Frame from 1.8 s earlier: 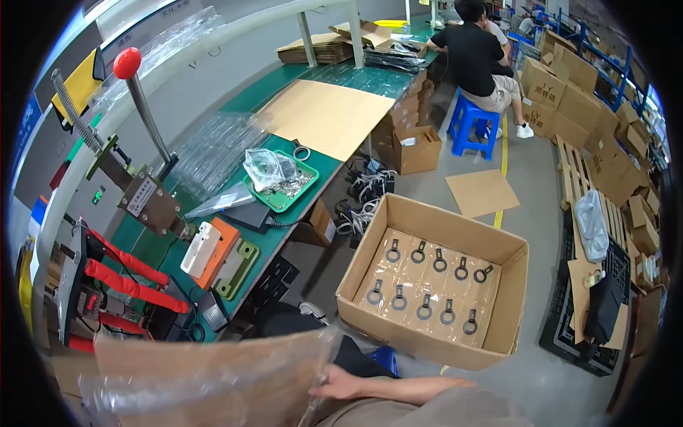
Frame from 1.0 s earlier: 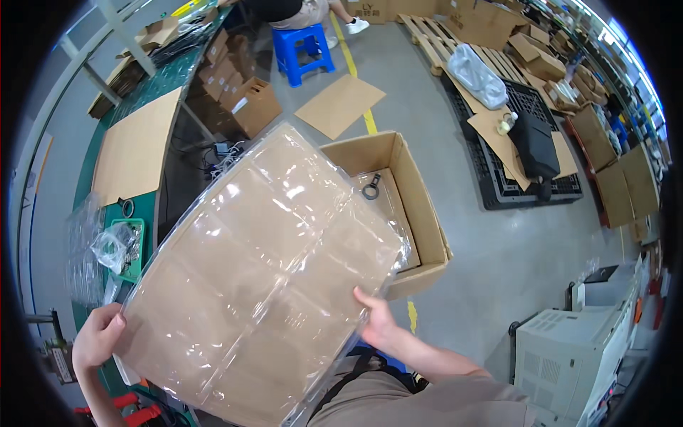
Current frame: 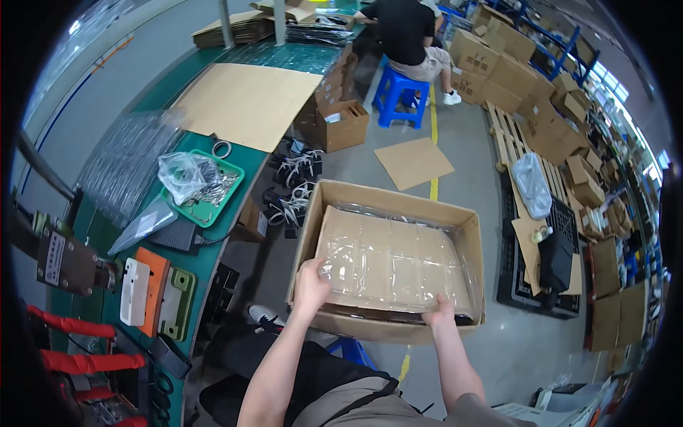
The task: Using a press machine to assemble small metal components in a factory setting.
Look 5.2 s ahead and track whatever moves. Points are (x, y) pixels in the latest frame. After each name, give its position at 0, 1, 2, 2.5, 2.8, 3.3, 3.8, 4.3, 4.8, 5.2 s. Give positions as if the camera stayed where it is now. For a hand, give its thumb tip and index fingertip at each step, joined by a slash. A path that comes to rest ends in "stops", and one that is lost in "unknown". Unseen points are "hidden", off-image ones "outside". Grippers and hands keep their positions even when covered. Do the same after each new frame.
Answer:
black and silver ring: hidden hidden hidden outside outside outside outside outside (266, 382) (278, 365)
left hand: (322, 282)/(319, 268) (288, 362)/(286, 353) (280, 408)/(277, 402) (279, 423)/(275, 419) outside outside outside outside/(257, 424) (166, 406)/(154, 396) (127, 386)/(118, 378)
right hand: (438, 294)/(432, 290) (419, 315)/(422, 314) (377, 270)/(377, 266) (262, 323)/(250, 306) (278, 391)/(251, 382) (328, 278)/(315, 263) (342, 219)/(348, 201) (254, 408)/(252, 409) (269, 355)/(269, 365) (281, 336)/(280, 344)

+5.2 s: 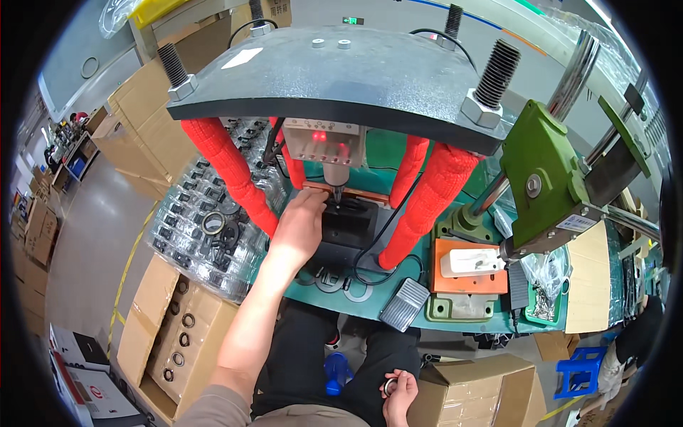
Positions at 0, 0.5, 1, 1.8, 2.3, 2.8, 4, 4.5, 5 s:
black and silver ring: (391, 386) (389, 386) (386, 385) (394, 381) (386, 374) (374, 377) (386, 381) stops
black ring with buckle attached: (344, 207) (343, 217) (318, 235) (214, 225) (214, 225) (215, 219) (218, 214) (219, 205) (218, 213)
brass-rimmed ring: (213, 223) (213, 223) (213, 223) hidden hidden hidden (231, 228) (220, 220) (228, 221)
left hand: (320, 212)/(326, 197) (325, 224)/(329, 213) (309, 243)/(312, 229) (203, 243)/(206, 238) (213, 246)/(209, 242) (209, 242)/(207, 240) (221, 248)/(219, 238) (211, 230)/(206, 221) (217, 245)/(216, 228)
right hand: (407, 373)/(397, 372) (405, 372)/(395, 371) (405, 372)/(397, 371) (401, 371)/(399, 363) (392, 366)/(398, 353) (390, 366)/(391, 357) (400, 369)/(401, 361) stops

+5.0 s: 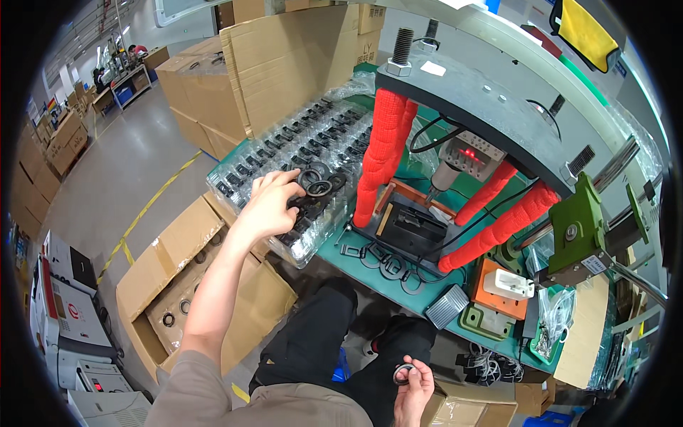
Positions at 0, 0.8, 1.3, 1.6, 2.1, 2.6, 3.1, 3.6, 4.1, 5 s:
black and silver ring: (404, 374) (383, 343) (378, 371) (403, 373) (410, 369) (417, 347) (420, 352) (418, 360) (420, 366) hidden
small black buckle: hidden hidden hidden hidden hidden (385, 338) (408, 348) (406, 356) (408, 361) hidden
left hand: (293, 207)/(297, 192) (368, 355)/(374, 334) (357, 362)/(375, 367) (339, 149)/(347, 144) (353, 144)/(343, 136) (372, 334)/(383, 327) (397, 348)/(408, 342) (394, 354)/(406, 351) (395, 360)/(407, 358) (347, 329)/(353, 322)
right hand: (413, 369)/(415, 362) (389, 351)/(396, 332) (383, 371)/(385, 351) (402, 371)/(408, 358) (417, 364)/(420, 355) (429, 347)/(431, 331) (420, 355)/(423, 337) (404, 362)/(416, 347) (401, 367)/(419, 352) (530, 333)/(529, 335)

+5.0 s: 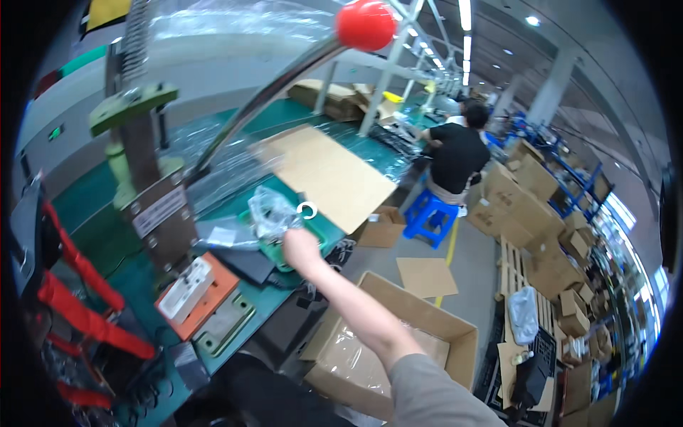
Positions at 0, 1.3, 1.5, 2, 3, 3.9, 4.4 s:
black and silver ring: hidden hidden hidden (222, 416) (229, 419) outside outside
small metal pin: hidden (228, 399) (229, 399) (241, 409) outside hidden hidden
left hand: outside outside/(192, 426) outside/(191, 426) outside outside outside outside
right hand: (292, 244)/(295, 245) (237, 396)/(227, 393) (235, 397)/(224, 392) (250, 410)/(242, 407) outside outside outside

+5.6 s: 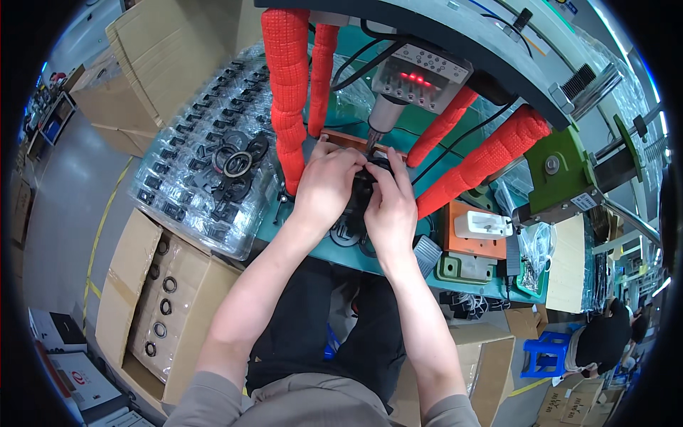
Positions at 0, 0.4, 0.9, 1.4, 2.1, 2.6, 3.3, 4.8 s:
left hand: (355, 167)/(362, 164) (353, 170)/(359, 165) (358, 208)/(362, 197) (348, 199)/(350, 189) (348, 196)/(351, 184) (350, 194)/(353, 184) (348, 196)/(352, 186) (179, 292)/(176, 291)
right hand: (378, 189)/(372, 170) (382, 194)/(377, 168) (374, 209)/(368, 181) (399, 302)/(394, 289) (412, 281)/(429, 258) (410, 302)/(426, 281) (400, 339)/(409, 323) (387, 338)/(389, 322)

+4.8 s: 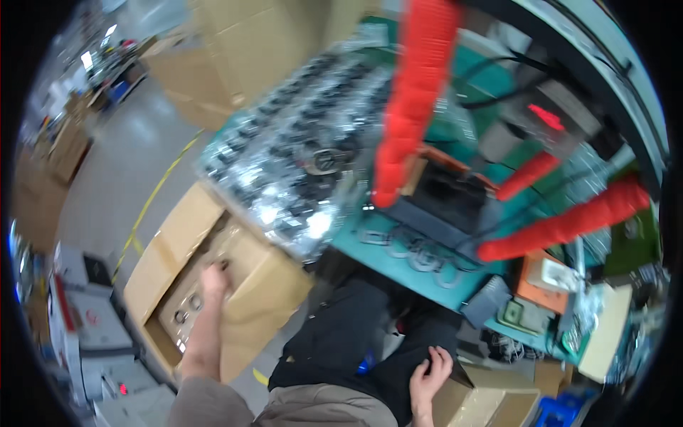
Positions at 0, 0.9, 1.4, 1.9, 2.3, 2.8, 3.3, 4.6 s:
black and silver ring: (222, 265) (385, 366) (396, 370) (431, 379) (422, 371) (424, 377) (424, 373) (447, 373)
left hand: (222, 272)/(219, 271) (367, 372)/(388, 360) (376, 375)/(394, 369) (278, 178)/(287, 166) (346, 119)/(339, 115) (374, 104)/(358, 92) (377, 84)/(361, 87) (412, 364)/(426, 363)
right hand: (423, 365)/(430, 350) (386, 368)/(372, 357) (406, 367)/(387, 358) (433, 384)/(434, 360) (414, 378)/(430, 349) (421, 372)/(434, 353) (425, 367)/(430, 350) (421, 373)/(432, 357)

